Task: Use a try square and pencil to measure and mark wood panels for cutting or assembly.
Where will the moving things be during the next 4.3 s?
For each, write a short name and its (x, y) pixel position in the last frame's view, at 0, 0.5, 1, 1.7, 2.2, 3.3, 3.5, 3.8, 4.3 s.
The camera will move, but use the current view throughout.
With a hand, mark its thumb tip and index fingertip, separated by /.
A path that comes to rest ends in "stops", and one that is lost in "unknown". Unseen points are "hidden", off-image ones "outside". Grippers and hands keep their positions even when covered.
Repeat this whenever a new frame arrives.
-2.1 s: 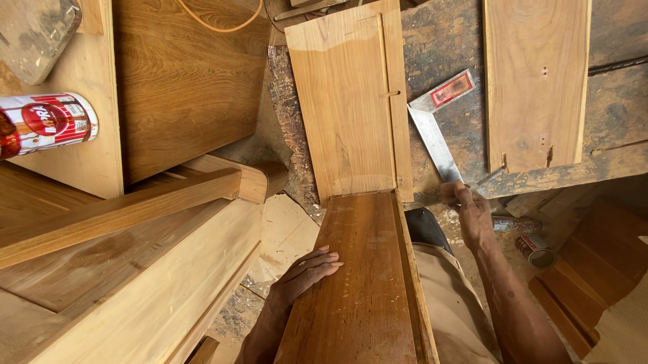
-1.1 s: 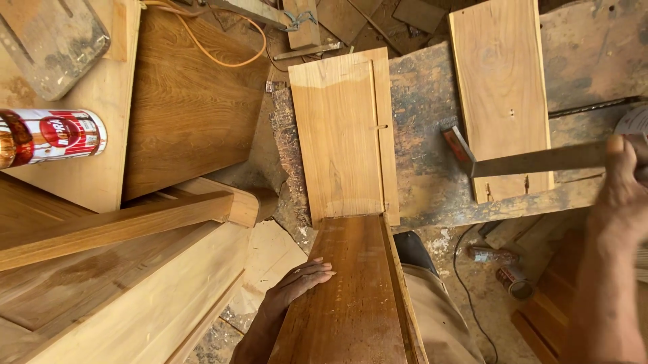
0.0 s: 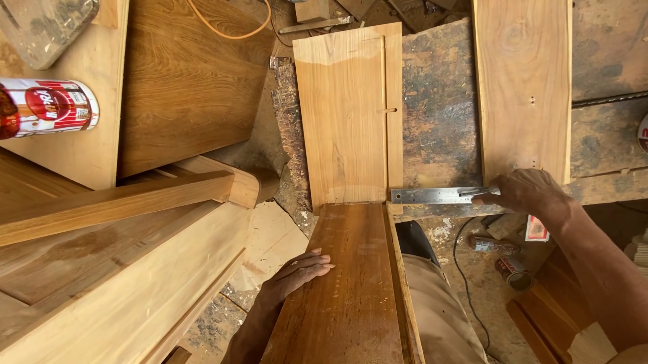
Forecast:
steel try square with red handle: (471, 196) (466, 193) (463, 192) (502, 141) (497, 142) (459, 192) stops
dark pencil: (476, 191) (470, 188) (468, 187) (513, 152) (508, 151) (470, 189) (470, 189) (472, 189) (476, 188)
right hand: (480, 202)/(495, 195) (475, 197)/(500, 195) (473, 197)/(502, 195) (506, 162)/(519, 176) (502, 159)/(507, 163) (474, 198)/(492, 190) stops

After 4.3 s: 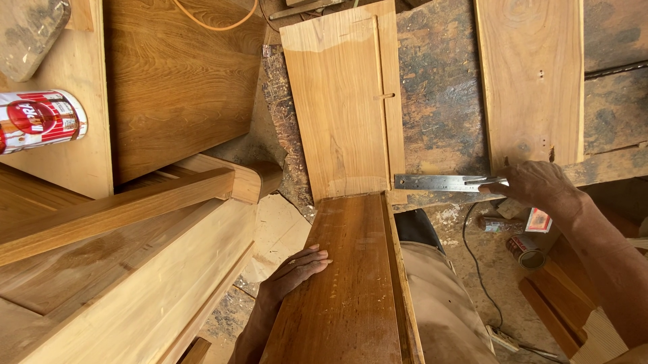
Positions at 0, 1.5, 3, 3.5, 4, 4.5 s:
steel try square with red handle: (470, 184) (468, 182) (467, 182) (475, 176) (516, 164) (642, 226)
dark varnished wood panel: (348, 275) (354, 278) (355, 276) (355, 275) (355, 267) (538, 169)
dark pencil: (483, 181) (478, 177) (478, 177) (490, 173) (534, 175) (497, 172)
left hand: (320, 279)/(327, 273) (326, 279)/(332, 272) (325, 280)/(334, 272) (324, 279)/(334, 271) (318, 274)/(334, 260) (489, 168)/(516, 139)
right hand: (484, 189)/(499, 184) (482, 186)/(501, 181) (484, 185)/(503, 183) (493, 181)/(501, 177) (527, 183)/(542, 190) (617, 257)/(598, 259)

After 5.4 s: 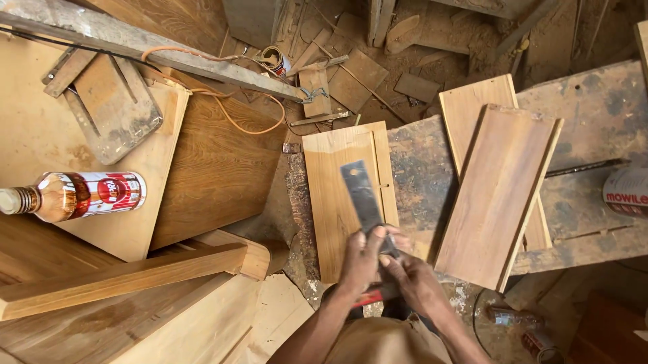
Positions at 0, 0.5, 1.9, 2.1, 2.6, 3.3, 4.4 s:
steel try square with red handle: (371, 220) (351, 178) (342, 255) (357, 279) (360, 280) (363, 277) (364, 274)
dark pencil: (391, 248) (418, 170) (439, 270) (431, 277) (426, 281) (421, 279) (421, 277)
left hand: (384, 227)/(399, 228) (348, 181)/(343, 182) (344, 261)/(338, 257) (360, 284)/(355, 277) (364, 282)/(358, 273) (363, 279)/(358, 274) (363, 277)/(357, 271)
right hand: (385, 265)/(389, 280) (407, 182)/(402, 177) (427, 282)/(423, 293) (415, 281)/(411, 271) (413, 290)/(412, 272) (411, 287)/(407, 284) (409, 281)/(403, 288)

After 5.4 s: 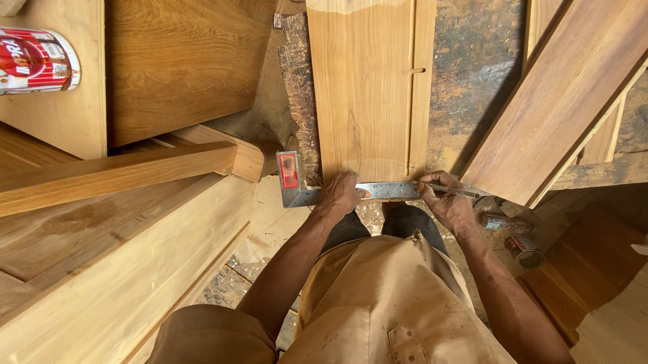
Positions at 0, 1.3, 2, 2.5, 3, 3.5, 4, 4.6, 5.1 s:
steel try square with red handle: (364, 191) (365, 190) (364, 191) (357, 193) (355, 190) (355, 189) (354, 188) (353, 188) (450, 130)
dark pencil: (448, 189) (449, 186) (450, 187) (463, 197) (449, 206) (445, 201) (443, 198) (443, 193) (457, 176)
left hand: (364, 192)/(358, 186) (363, 191)/(357, 188) (362, 191)/(356, 189) (354, 195)/(348, 187) (350, 194)/(344, 187) (350, 193)/(345, 188) (350, 192)/(344, 188) (348, 191)/(341, 188) (481, 103)/(464, 109)
right hand: (421, 186)/(421, 181) (421, 186)/(419, 180) (419, 185)/(417, 180) (434, 189)/(436, 184) (429, 198)/(429, 190) (422, 194)/(424, 188) (420, 190)/(424, 185) (420, 190)/(421, 184) (431, 182)/(438, 187)

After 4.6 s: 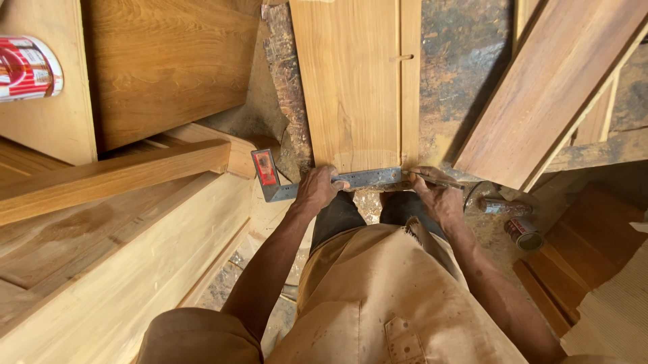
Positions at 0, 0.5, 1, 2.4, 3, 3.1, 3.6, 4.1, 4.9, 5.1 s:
steel try square with red handle: (348, 180) (442, 116) (640, 90) (612, 72) stops
dark varnished wood panel: (555, 83) (555, 83) (555, 83) (418, 244) (354, 257) (358, 253) (362, 234) stops
dark pencil: (437, 180) (448, 162) outside (541, 221) (424, 175) (419, 174) (421, 170) stops
left hand: (343, 183)/(335, 180) (466, 85)/(451, 93) (442, 144)/(441, 130) (344, 218)/(347, 176) (319, 243)/(332, 231) (324, 244)/(336, 229) (336, 188)/(321, 179) (331, 200)/(326, 185) (331, 198)/(330, 184) (333, 197)/(335, 183)
right hand: (414, 178)/(415, 173) (423, 169)/(430, 174) (628, 117)/(607, 134) (518, 229)/(491, 239) (415, 182)/(397, 184) (406, 182)/(390, 184) (404, 182)/(402, 180) (406, 185)/(400, 178) (404, 179)/(399, 175) (404, 181)/(395, 175)

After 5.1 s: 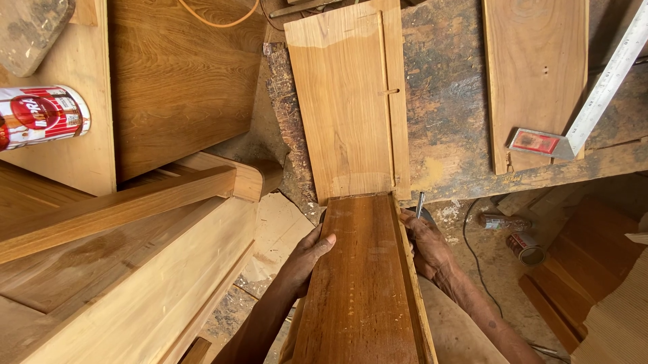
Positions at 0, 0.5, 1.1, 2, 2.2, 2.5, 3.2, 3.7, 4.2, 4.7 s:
dark pencil: (420, 205) (471, 202) (434, 183) (428, 181) (426, 181) (424, 179) (424, 178) (423, 174) (423, 173) (417, 175)
right hand: (403, 220)/(394, 212) (466, 194)/(440, 205) (416, 192)/(412, 184) (406, 190)/(407, 190) (401, 190)/(406, 193) (400, 188)/(403, 188) (400, 186)/(405, 188) (401, 186)/(407, 186) (404, 184)/(399, 180) (398, 187)/(394, 181)

